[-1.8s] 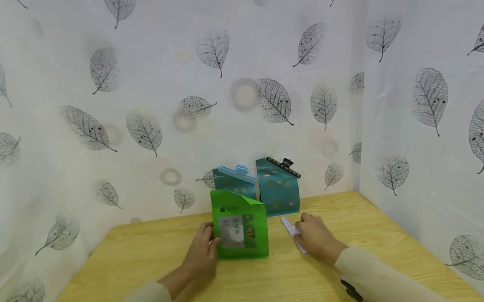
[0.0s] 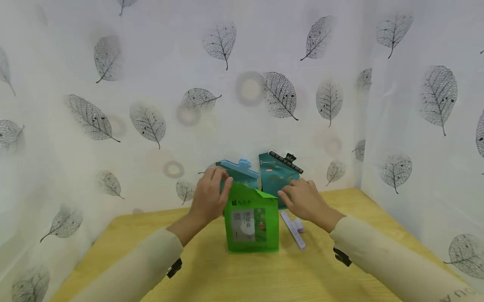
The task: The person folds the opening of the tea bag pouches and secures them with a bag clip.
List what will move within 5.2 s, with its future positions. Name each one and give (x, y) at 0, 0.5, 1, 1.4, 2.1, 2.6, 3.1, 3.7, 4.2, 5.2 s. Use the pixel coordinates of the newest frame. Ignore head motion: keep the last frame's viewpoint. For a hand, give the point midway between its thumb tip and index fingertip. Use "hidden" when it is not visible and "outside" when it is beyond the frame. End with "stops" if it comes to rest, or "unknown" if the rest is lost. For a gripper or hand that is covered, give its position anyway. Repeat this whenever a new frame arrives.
lilac bag clip: (293, 229) (293, 229) (293, 229) (293, 229) (293, 229) (293, 229) (293, 229) (294, 229) (299, 236) (298, 218)
left hand: (231, 180) (255, 189) (259, 198) (258, 194) (245, 191) (257, 199) stops
right hand: (280, 197) (264, 194) (264, 200) (263, 198) (271, 208) (271, 209) (277, 200) (298, 228) (302, 232) (293, 212)

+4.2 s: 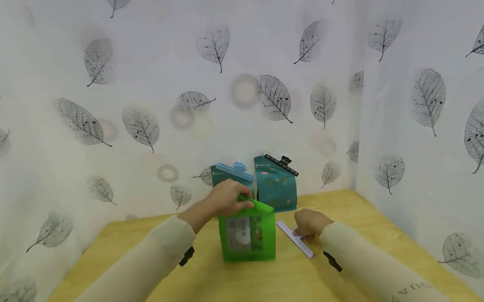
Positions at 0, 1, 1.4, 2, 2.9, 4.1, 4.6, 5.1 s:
lilac bag clip: (296, 238) (294, 220) (284, 196) (269, 201) (258, 197) (256, 196) (256, 197) hidden
left hand: (253, 206) (253, 204) (252, 204) (250, 206) (252, 202) (229, 197) (235, 233) unknown
right hand: (298, 235) (289, 215) (284, 193) (271, 198) (258, 200) (268, 210) (271, 235) unknown

